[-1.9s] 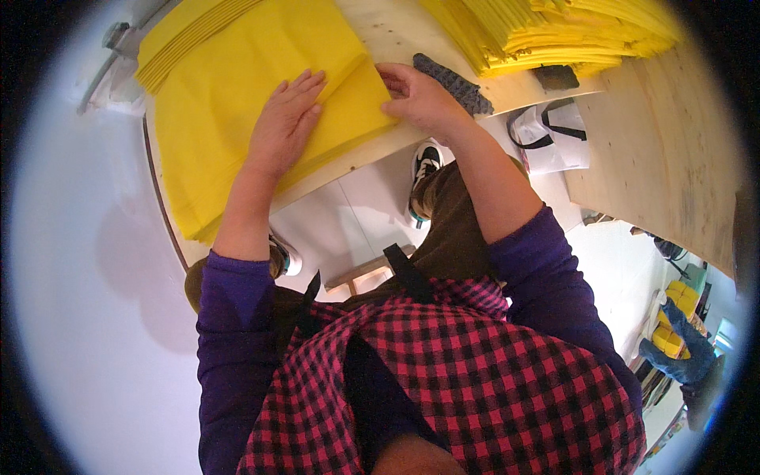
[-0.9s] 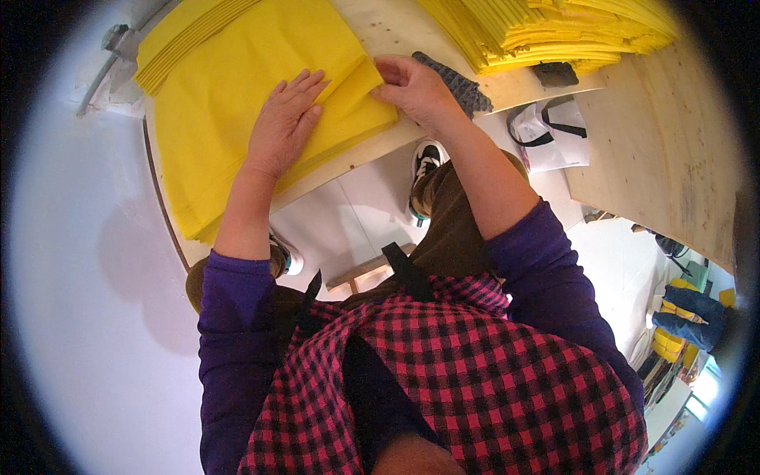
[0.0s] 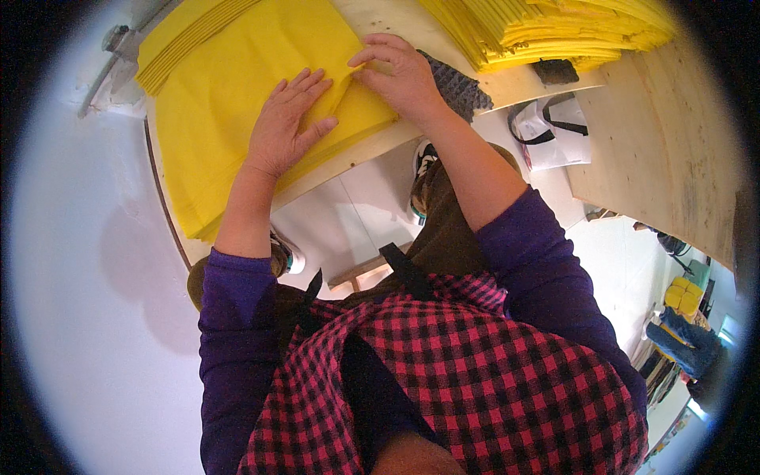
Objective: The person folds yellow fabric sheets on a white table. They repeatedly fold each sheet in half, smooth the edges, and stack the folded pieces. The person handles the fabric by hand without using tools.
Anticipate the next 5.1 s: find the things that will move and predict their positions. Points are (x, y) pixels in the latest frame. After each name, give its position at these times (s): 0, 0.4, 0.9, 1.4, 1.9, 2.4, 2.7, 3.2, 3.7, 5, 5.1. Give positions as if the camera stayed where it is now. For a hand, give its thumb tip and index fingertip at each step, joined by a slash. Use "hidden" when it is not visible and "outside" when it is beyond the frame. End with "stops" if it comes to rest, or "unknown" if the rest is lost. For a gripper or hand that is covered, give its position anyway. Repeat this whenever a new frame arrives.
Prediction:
left hand: (332, 118)/(328, 80) (318, 106)/(322, 78) stops
right hand: (358, 75)/(358, 59) (364, 70)/(366, 46) (386, 110)/(365, 68) (391, 113)/(365, 65) (382, 107)/(367, 66) (379, 90)/(380, 51) (380, 85)/(378, 57) (376, 81)/(372, 70) (377, 77)/(372, 54) (383, 104)/(378, 68) (382, 100)/(381, 62)

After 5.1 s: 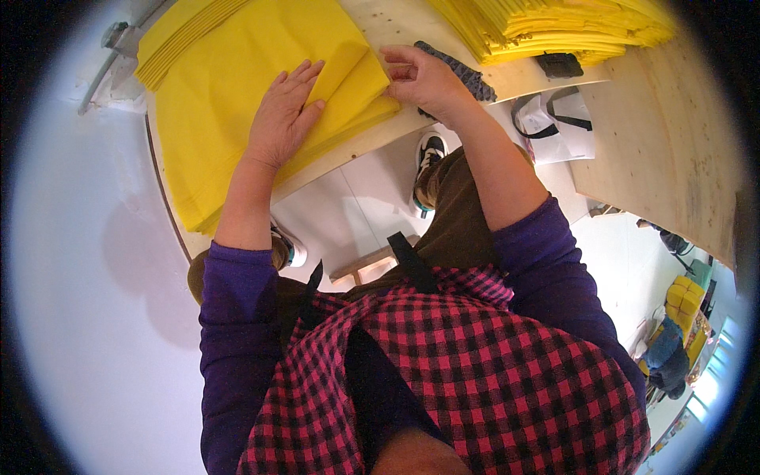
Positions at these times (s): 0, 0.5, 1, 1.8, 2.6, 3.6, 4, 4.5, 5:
dark gray textured cloth: (461, 75) (461, 75) (461, 75) (461, 75) (434, 85) (459, 78) stops
left hand: (320, 101)/(319, 66) (320, 101)/(321, 68) (324, 100)/(325, 70) (335, 115)/(329, 71) unknown
right hand: (383, 92)/(383, 54) (379, 84)/(381, 50) (362, 68)/(365, 58) (372, 69)/(372, 57) (428, 83)/(439, 72) (393, 101)/(396, 81) (386, 104)/(387, 90) (374, 87)/(381, 78) (368, 81)/(371, 74)

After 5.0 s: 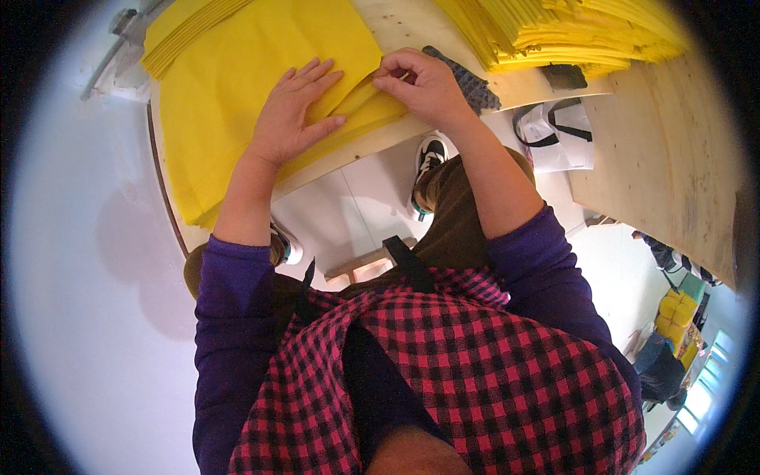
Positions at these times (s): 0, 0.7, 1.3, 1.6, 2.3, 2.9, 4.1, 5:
bunch of yellow fabric sheets: (265, 84) (265, 85) (265, 83) (264, 83) (260, 80) (256, 93) (251, 95) (247, 84)
right hand: (375, 82)/(379, 76) (383, 65)/(372, 60) (397, 65)/(393, 37) (393, 91)/(383, 46) (385, 91)/(370, 74) (396, 88)/(379, 75) (402, 89)/(384, 76) (394, 71)/(382, 63)

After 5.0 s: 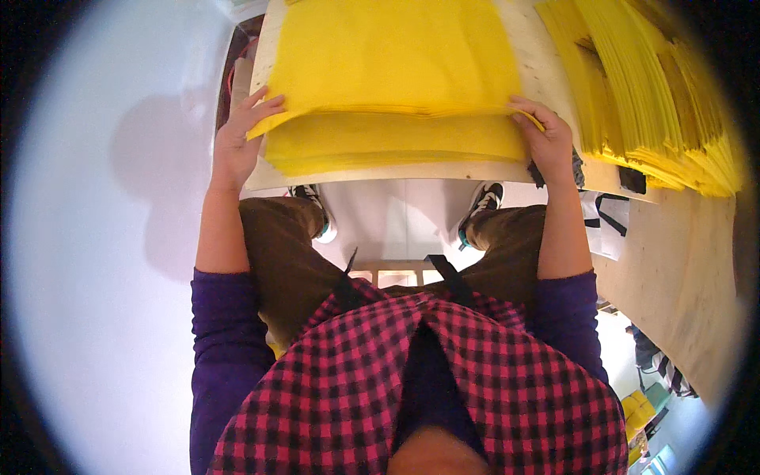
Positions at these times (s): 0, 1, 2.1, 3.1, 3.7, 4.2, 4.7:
dark gray textured cloth: (574, 165) (574, 165) (574, 165) (574, 165) (574, 165) (549, 152) (552, 154)
left hand: (263, 128)/(280, 105) (248, 85)/(258, 77) (281, 85)/(288, 71) (265, 82)/(274, 71) stops
right hand: (519, 117)/(512, 105) (510, 74)/(506, 73) (511, 73)/(512, 78) (489, 94)/(499, 75) (500, 91)/(504, 85) (544, 138)/(555, 140) (556, 116)/(559, 113)

